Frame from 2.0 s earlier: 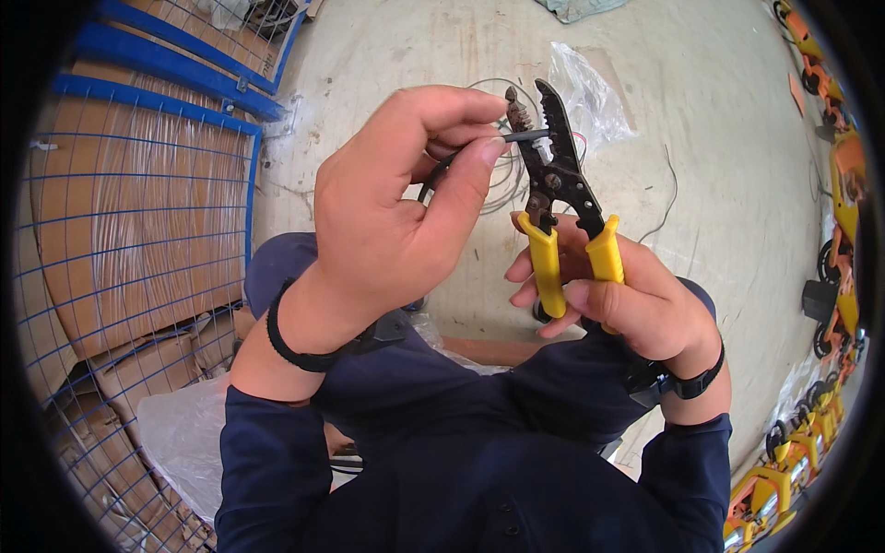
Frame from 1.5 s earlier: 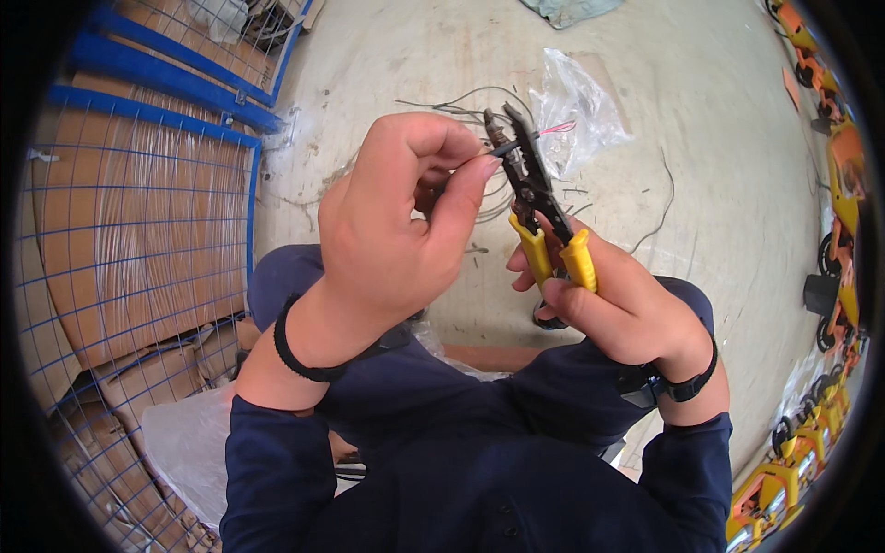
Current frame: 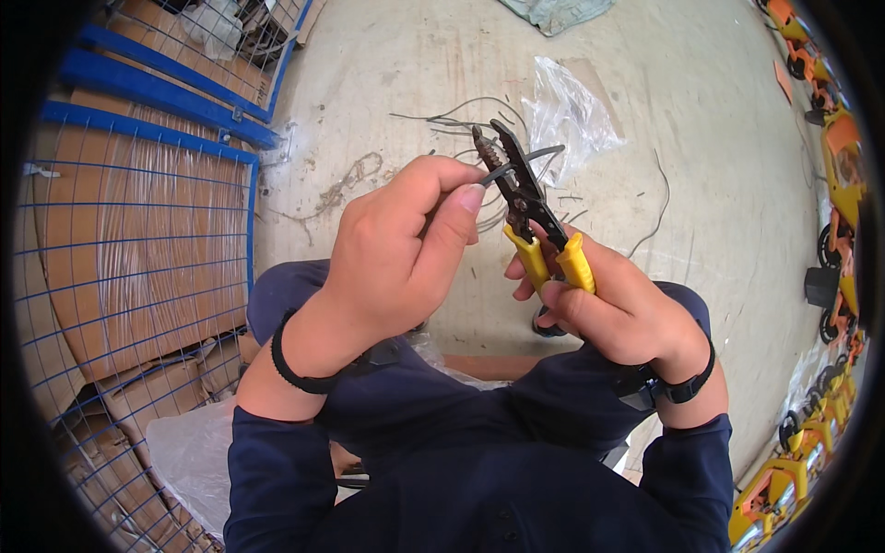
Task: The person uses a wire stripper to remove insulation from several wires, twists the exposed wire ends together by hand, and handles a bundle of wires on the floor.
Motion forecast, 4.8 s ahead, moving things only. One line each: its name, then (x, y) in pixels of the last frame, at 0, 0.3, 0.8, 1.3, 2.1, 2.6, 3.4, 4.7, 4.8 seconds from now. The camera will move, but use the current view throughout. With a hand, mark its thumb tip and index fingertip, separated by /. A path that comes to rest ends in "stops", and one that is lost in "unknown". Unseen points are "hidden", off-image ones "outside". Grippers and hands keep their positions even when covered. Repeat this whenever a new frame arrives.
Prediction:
left hand: (475, 199)/(472, 194) (466, 198)/(471, 199) (463, 201)/(466, 204) (458, 197)/(459, 200) (462, 196)/(457, 206) (460, 199)/(464, 199) (468, 198)/(460, 203) (482, 200)/(483, 192) (484, 203)/(486, 195)
right hand: (560, 294)/(518, 237) (558, 283)/(527, 213) (558, 292)/(523, 229) (558, 291)/(521, 246) (549, 300)/(513, 238) (548, 297)/(519, 233) (549, 287)/(527, 233) (521, 261)/(530, 254) (521, 265)/(538, 257)

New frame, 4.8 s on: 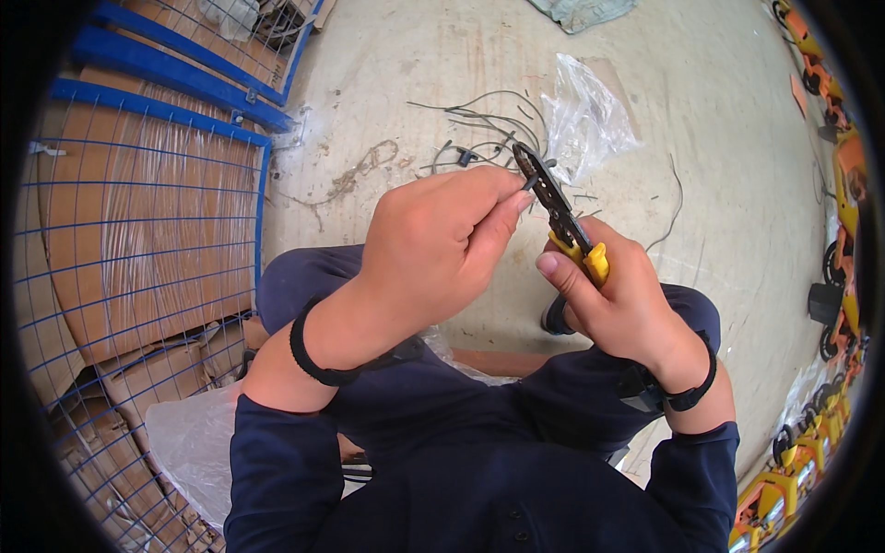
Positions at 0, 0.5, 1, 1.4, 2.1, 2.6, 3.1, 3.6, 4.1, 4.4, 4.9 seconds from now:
yellow-handled wire stripper: (561, 218) (544, 214) (542, 221) (543, 222) (542, 224) (541, 226) (543, 227) (540, 220) (548, 226) (560, 220) (544, 230)
left hand: (511, 197)/(512, 189) (507, 193)/(502, 184) (504, 195)/(501, 194) (514, 192)/(502, 199) (506, 195)/(494, 205) (505, 199)/(493, 208) (505, 200)/(493, 209) (500, 186)/(493, 201) (508, 189)/(504, 211) (514, 190)/(508, 206) (517, 195)/(508, 203)
right hand: (543, 262)/(559, 255) (534, 247)/(540, 239) (534, 263)/(538, 247) (534, 262)/(542, 267) (535, 259)/(545, 263) (532, 263)/(547, 267) (530, 268)/(549, 270) (533, 260)/(535, 226) (548, 267)/(550, 249) (561, 248)/(562, 214) (547, 262)/(557, 266)

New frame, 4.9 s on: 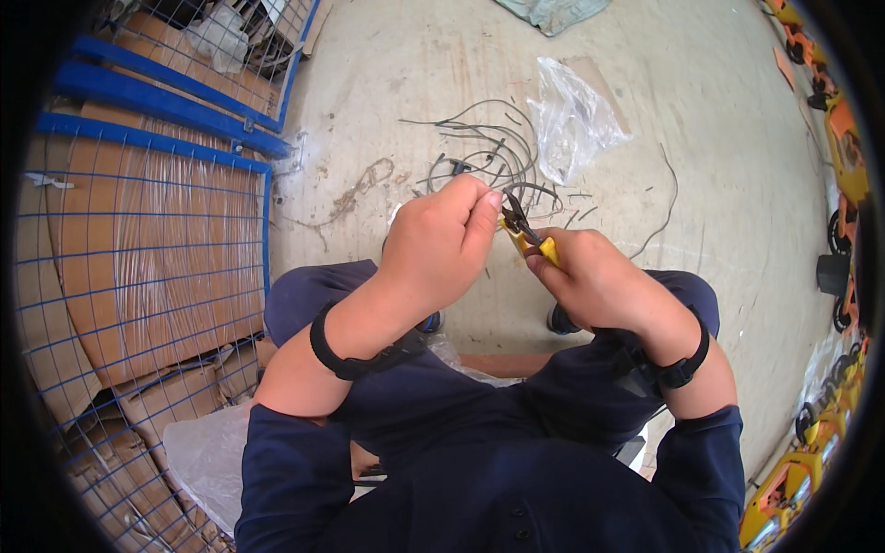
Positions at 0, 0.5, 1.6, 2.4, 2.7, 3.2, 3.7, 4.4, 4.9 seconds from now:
yellow-handled wire stripper: (523, 228) (721, 186) (626, 267) stops
black cable with red inner wires: (503, 191) (495, 166) (523, 203) (480, 291) (478, 273) (526, 324) (543, 322) (495, 327) (390, 216)
left hand: (494, 198)/(488, 207) (468, 179)/(483, 202) (507, 210)/(504, 200) (455, 286)/(469, 294) (464, 273)/(459, 269) (506, 318)/(493, 338) (532, 306)/(512, 361) (455, 336)/(451, 325) (254, 207)/(267, 209)
right hand: (532, 259)/(545, 263) (717, 206)/(709, 203) (644, 170)/(627, 161) (508, 287)/(490, 309) (494, 262)/(486, 285) (538, 326)/(538, 331) (560, 323)/(560, 308) (584, 338)/(583, 336) (710, 264)/(700, 276)

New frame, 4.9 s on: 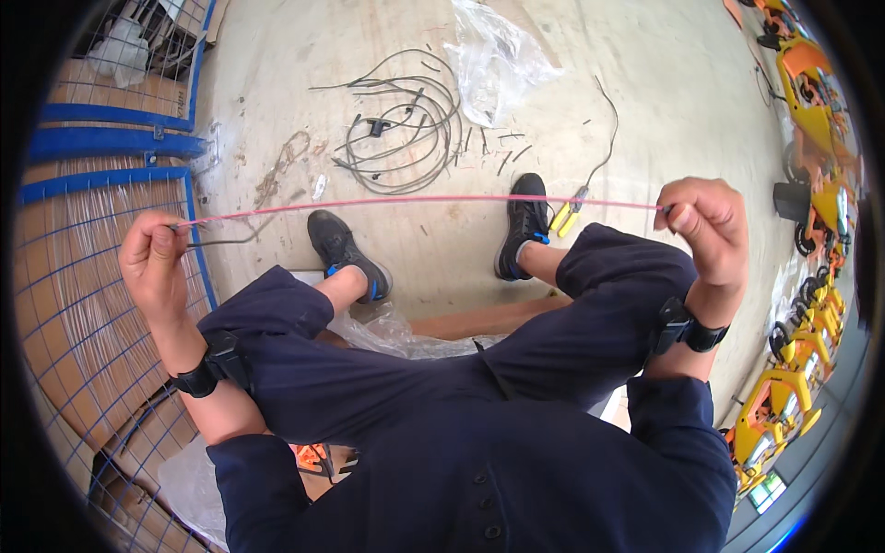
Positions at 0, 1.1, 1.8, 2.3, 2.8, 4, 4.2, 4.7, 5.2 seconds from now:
yellow-handled wire stripper: (571, 210) (571, 210) (568, 214) (569, 214) (570, 236) (828, 374) (678, 515) (698, 394) (501, 44)
black cable with red inner wires: (277, 210) (161, 184) (245, 189) (313, 170) (345, 153) outside hidden hidden (382, 32)
left hand: (159, 227)/(174, 224) (141, 191)/(154, 186) (217, 192)/(223, 199) (297, 162)/(291, 172) (324, 148)/(318, 153) outside unknown
right hand: (671, 210)/(659, 222) (726, 152)/(710, 154) (561, 200)/(571, 206) (546, 228)/(572, 235) (560, 245)/(562, 255) (782, 266)/(748, 160) (674, 316)/(639, 220) (618, 198)/(574, 118) (533, 126)/(481, 77)

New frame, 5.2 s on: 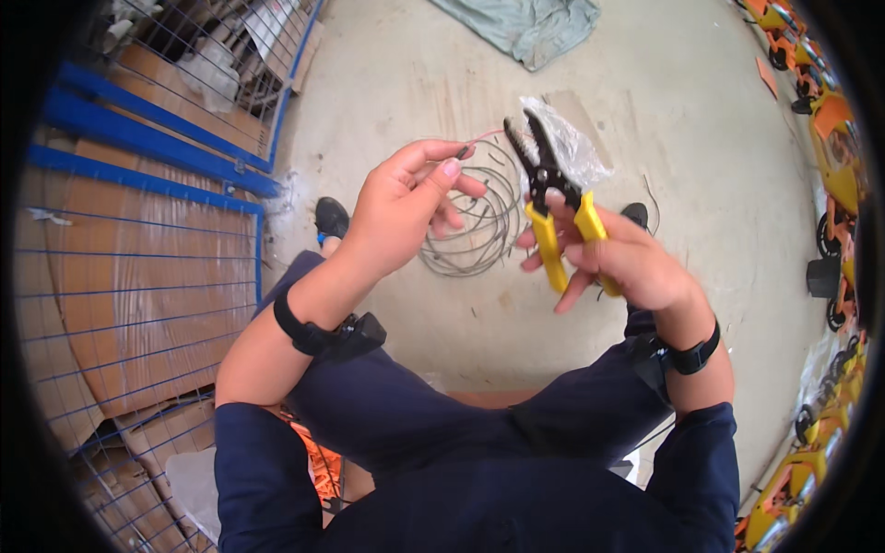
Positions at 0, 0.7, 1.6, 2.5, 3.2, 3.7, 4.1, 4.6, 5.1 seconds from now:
yellow-handled wire stripper: (553, 196) (519, 218) (504, 216) (501, 221) (518, 199) (518, 202) (507, 212) (503, 218) (502, 218)
black cable with red inner wires: (463, 151) (452, 159) (463, 177) (472, 184) (467, 178) (468, 181) stops
left hand: (454, 161)/(469, 154) (442, 172)/(454, 162) (454, 191)/(445, 186) (459, 198)/(454, 188) (452, 193)/(461, 195) (454, 194)/(461, 199) (457, 195)/(463, 201) stops
right hand: (572, 247)/(537, 197) (540, 274)/(503, 231) (526, 271)/(489, 232) (527, 277)/(493, 226) (540, 256)/(512, 199) (538, 252)/(517, 199) (537, 265)/(505, 215) (533, 272)/(501, 214) (531, 274)/(499, 215)

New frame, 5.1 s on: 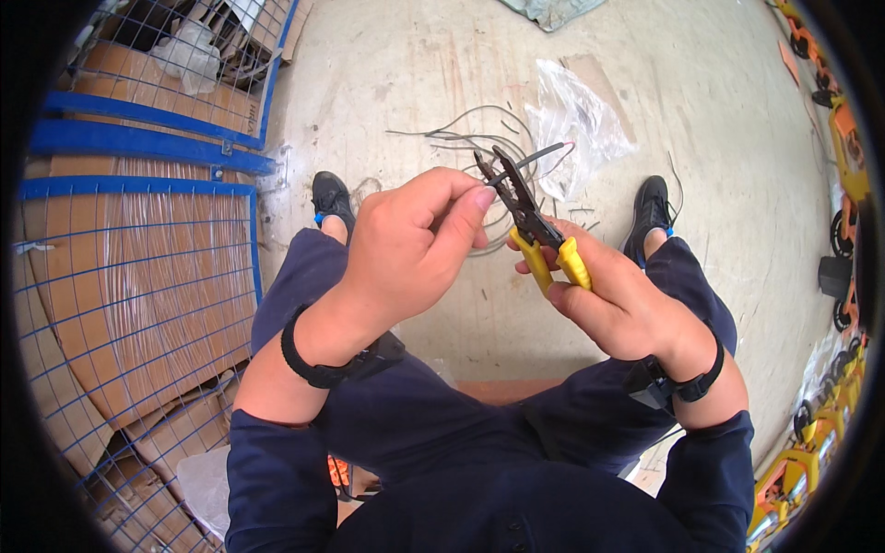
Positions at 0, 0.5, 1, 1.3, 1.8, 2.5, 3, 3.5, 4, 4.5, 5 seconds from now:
black cable with red inner wires: (495, 181) (498, 183) (491, 178) (491, 177) (492, 182) (491, 189) (494, 194) (491, 191) (490, 195) (499, 204) (500, 194)
left hand: (484, 197)/(483, 203) (486, 200)/(481, 209) (478, 197)/(482, 194) (478, 196)/(482, 196) (479, 199)/(483, 201) (480, 204)/(477, 210) (483, 211)/(480, 213) (482, 207)/(478, 209) (481, 208)/(474, 202) (492, 215)/(484, 216) (488, 209)/(479, 214)
right hand: (561, 293)/(526, 216) (562, 294)/(526, 217) (575, 271)/(542, 198) (570, 282)/(534, 203) (565, 292)/(526, 216) (566, 279)/(535, 208) (541, 260)/(538, 242) (533, 249)/(547, 243) (526, 264)/(524, 222) (544, 277)/(539, 231) (536, 277)/(528, 263)

